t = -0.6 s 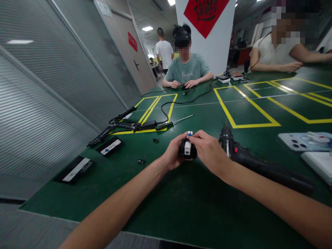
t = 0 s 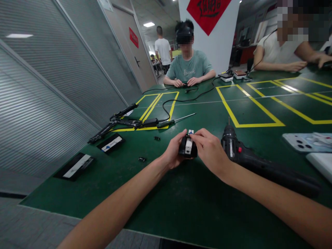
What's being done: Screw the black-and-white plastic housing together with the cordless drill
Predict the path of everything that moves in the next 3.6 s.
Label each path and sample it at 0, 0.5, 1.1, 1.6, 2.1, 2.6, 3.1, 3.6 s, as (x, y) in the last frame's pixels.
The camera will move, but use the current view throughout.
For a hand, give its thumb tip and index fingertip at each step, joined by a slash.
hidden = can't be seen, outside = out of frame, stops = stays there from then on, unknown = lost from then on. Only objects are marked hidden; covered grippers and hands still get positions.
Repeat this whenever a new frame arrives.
black cordless drill: (243, 154) (243, 154) (243, 154) (243, 154) (243, 154) (238, 154) (258, 154) (317, 194)
left hand: (187, 131)/(196, 140) (190, 136)/(194, 140) (192, 142)/(190, 134) (192, 143)/(190, 128) (190, 141)/(188, 133) stops
right hand: (195, 139)/(188, 141) (198, 144)/(187, 141) (200, 151)/(189, 138) (233, 201)/(228, 166) outside/(247, 222) (250, 168)/(238, 147) (265, 173)/(270, 135) (304, 206)/(288, 193)

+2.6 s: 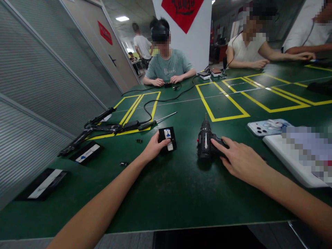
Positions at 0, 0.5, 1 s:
black cordless drill: (213, 145) (224, 143) (258, 167)
right hand: (223, 155)/(212, 139) (230, 158)/(231, 126) (252, 178)/(241, 171)

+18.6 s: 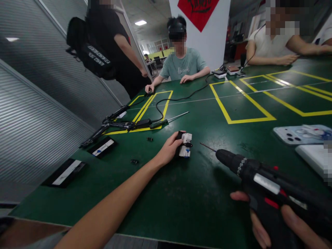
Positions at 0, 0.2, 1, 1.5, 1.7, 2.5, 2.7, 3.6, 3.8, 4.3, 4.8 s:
black-and-white plastic housing: (185, 145) (186, 145) (185, 145) (185, 146) (185, 146) (181, 142) (182, 142) (187, 145) (181, 136) (184, 142) (187, 148)
black cordless drill: hidden hidden hidden (281, 185) (282, 185) (269, 175) stops
left hand: (183, 140)/(187, 133) (183, 140)/(187, 134) (183, 139)/(187, 135) (183, 139)/(187, 135) (183, 140)/(188, 134) (177, 137)/(181, 136) (177, 138)/(181, 136) (182, 154)/(187, 132) (180, 147)/(182, 126) (184, 151)/(187, 129) (192, 158)/(194, 136)

